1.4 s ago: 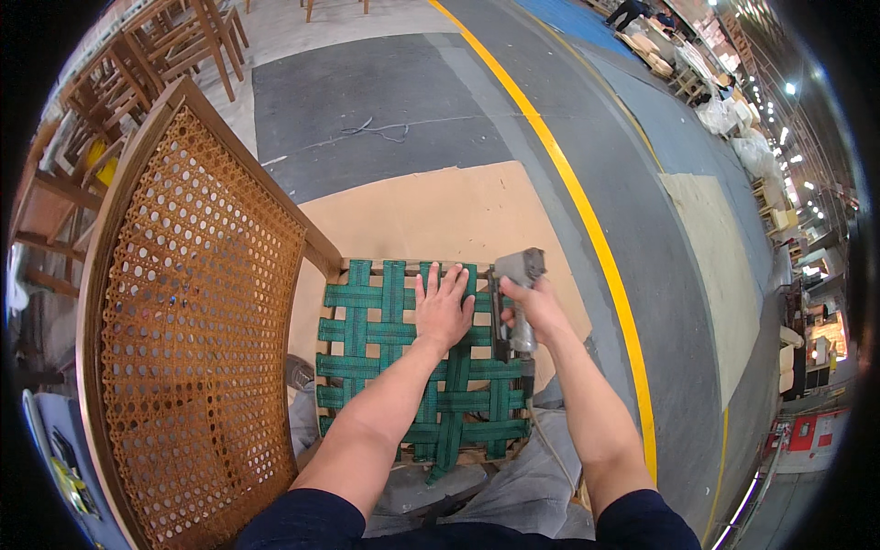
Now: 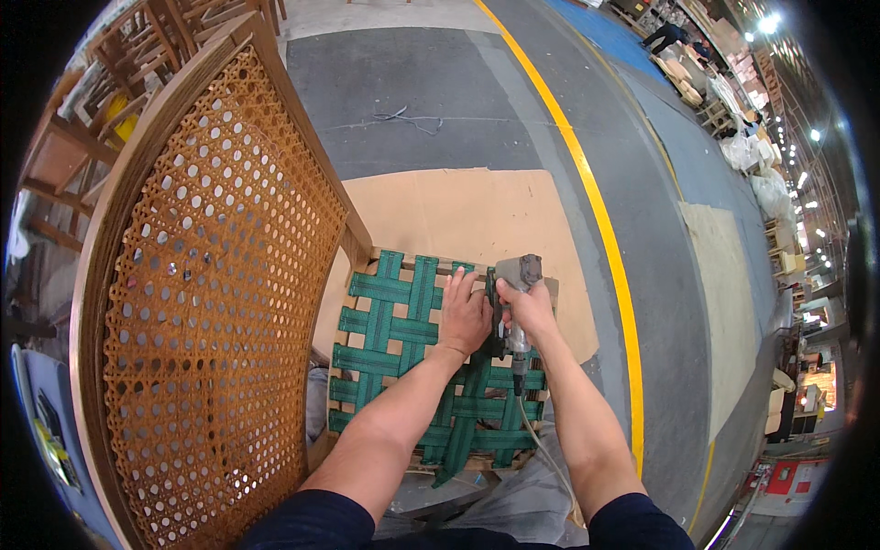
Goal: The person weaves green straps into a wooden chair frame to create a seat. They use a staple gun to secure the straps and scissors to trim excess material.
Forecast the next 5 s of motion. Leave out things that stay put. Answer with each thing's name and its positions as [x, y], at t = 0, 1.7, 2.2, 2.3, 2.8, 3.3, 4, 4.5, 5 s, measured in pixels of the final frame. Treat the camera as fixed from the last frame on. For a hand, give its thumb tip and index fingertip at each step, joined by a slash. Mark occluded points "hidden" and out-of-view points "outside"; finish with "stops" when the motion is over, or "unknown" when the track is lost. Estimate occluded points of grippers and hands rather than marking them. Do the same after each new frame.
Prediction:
wooden chair with cane back and woven seat: [357, 344] [349, 327] [361, 328] stops
gray pneumatic staple gun: [517, 300] [598, 471] [596, 504] [596, 504] [596, 504] [596, 504] [596, 504] [596, 499] [614, 503]
length of green webbing strap: [462, 426] [424, 438] [448, 437] [445, 450] [443, 466] [450, 441] [445, 436] [441, 416] [463, 420]
left hand: [487, 298]/[484, 291] [425, 419]/[422, 410] [457, 424]/[454, 423] [458, 434]/[458, 436] [454, 479]/[451, 486] [442, 432]/[458, 438] [436, 405]/[446, 409] [441, 390]/[452, 393] [449, 391]/[461, 396]
right hand: [498, 280]/[503, 289] [618, 463]/[620, 463] [608, 478]/[618, 467] [582, 472]/[588, 458] [433, 433]/[435, 434] [433, 433]/[446, 429] [441, 448]/[454, 440] [598, 500]/[608, 497] [605, 496]/[613, 485]

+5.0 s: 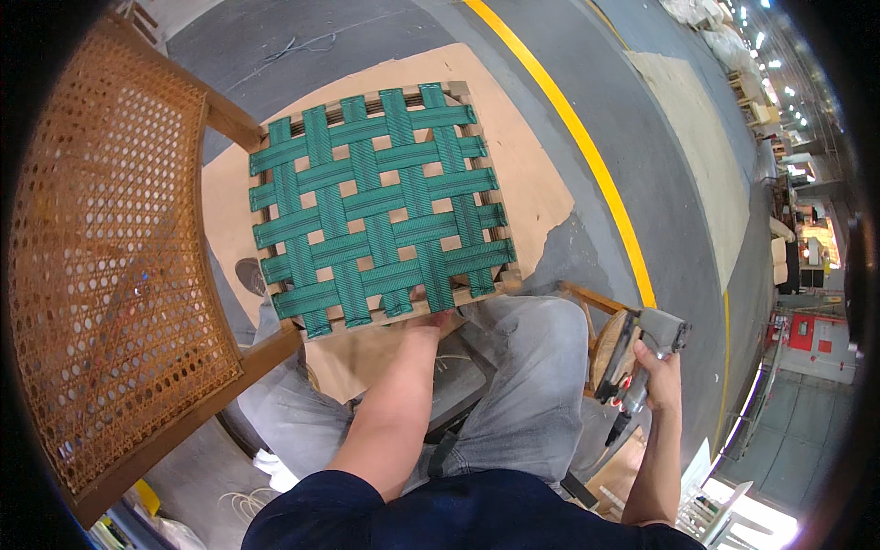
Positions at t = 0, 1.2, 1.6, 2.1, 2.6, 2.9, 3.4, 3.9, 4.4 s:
gray pneumatic staple gun: [643, 352] [470, 338] [530, 342] [517, 343] [486, 322] [481, 322] [483, 328] [642, 350] [610, 344]
length of green webbing strap: [439, 296] [452, 283] [448, 308] [436, 338] [432, 283] [427, 285] [426, 284] [423, 321] [430, 339]
left hand: [411, 267]/[427, 269] [430, 268]/[443, 273] [438, 314]/[437, 314] [441, 318]/[444, 324] [430, 257]/[439, 272] [430, 256]/[440, 272] [429, 255]/[438, 270] [434, 319]/[435, 317] [431, 327]/[436, 327]
right hand: [631, 345]/[636, 329] [448, 331]/[455, 337] [514, 328]/[513, 328] [502, 332]/[501, 330] [464, 313]/[468, 316] [460, 314]/[465, 319] [461, 319]/[467, 323] [654, 328]/[645, 332] [622, 336]/[622, 344]

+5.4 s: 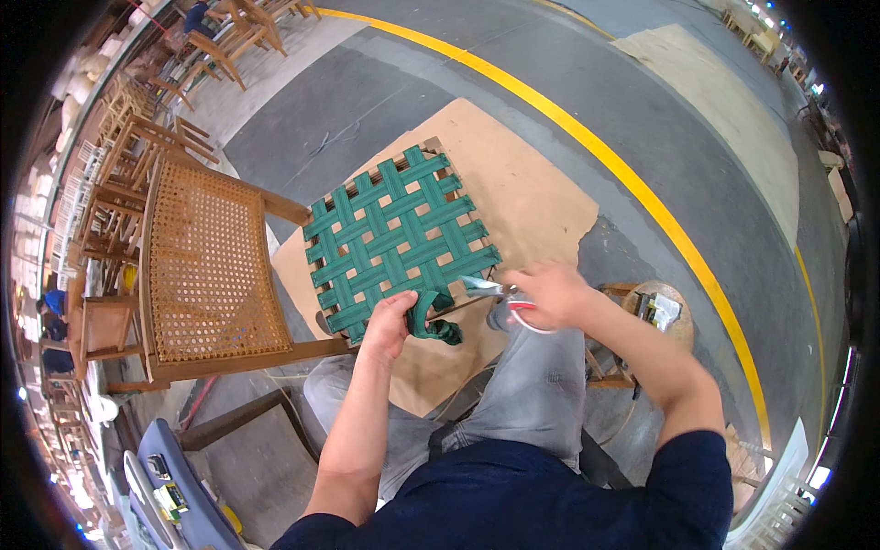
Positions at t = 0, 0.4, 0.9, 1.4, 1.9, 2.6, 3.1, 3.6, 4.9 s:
scissors with red and white handles: [506, 296] [470, 303] [683, 346] [670, 357] stops
length of green webbing strap: [429, 316] [426, 320] [429, 331] [457, 302] [429, 304] [394, 369] [440, 347] [425, 319] [475, 301]
left hand: [414, 290]/[423, 294] [410, 293]/[421, 298] [396, 305]/[406, 291] [448, 302]/[456, 285] [389, 342]/[403, 337] [392, 358]/[391, 331] [459, 371]/[470, 356] [364, 270]/[376, 261] [393, 271]/[394, 280]
right hand: [516, 317]/[517, 283] [480, 310]/[468, 294] [681, 337]/[697, 326] [508, 319]/[507, 279] [516, 242]/[502, 244] [488, 278]/[501, 276] [432, 338]/[434, 344] [483, 371]/[473, 361] [419, 244]/[400, 268]

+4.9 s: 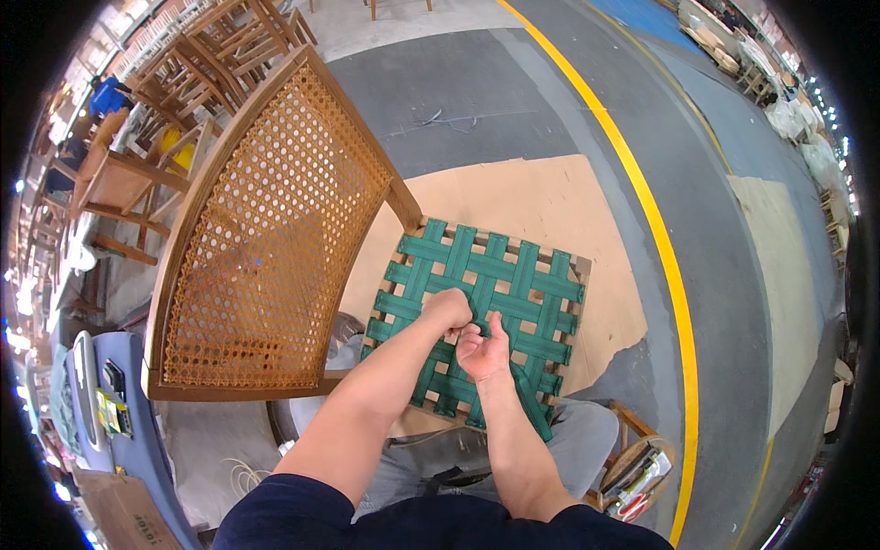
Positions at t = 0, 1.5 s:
length of green webbing strap: [523, 392] [456, 356]
left hand: [458, 317]/[455, 326] [434, 326]/[438, 321]
right hand: [501, 310]/[472, 324] [461, 325]/[464, 317]

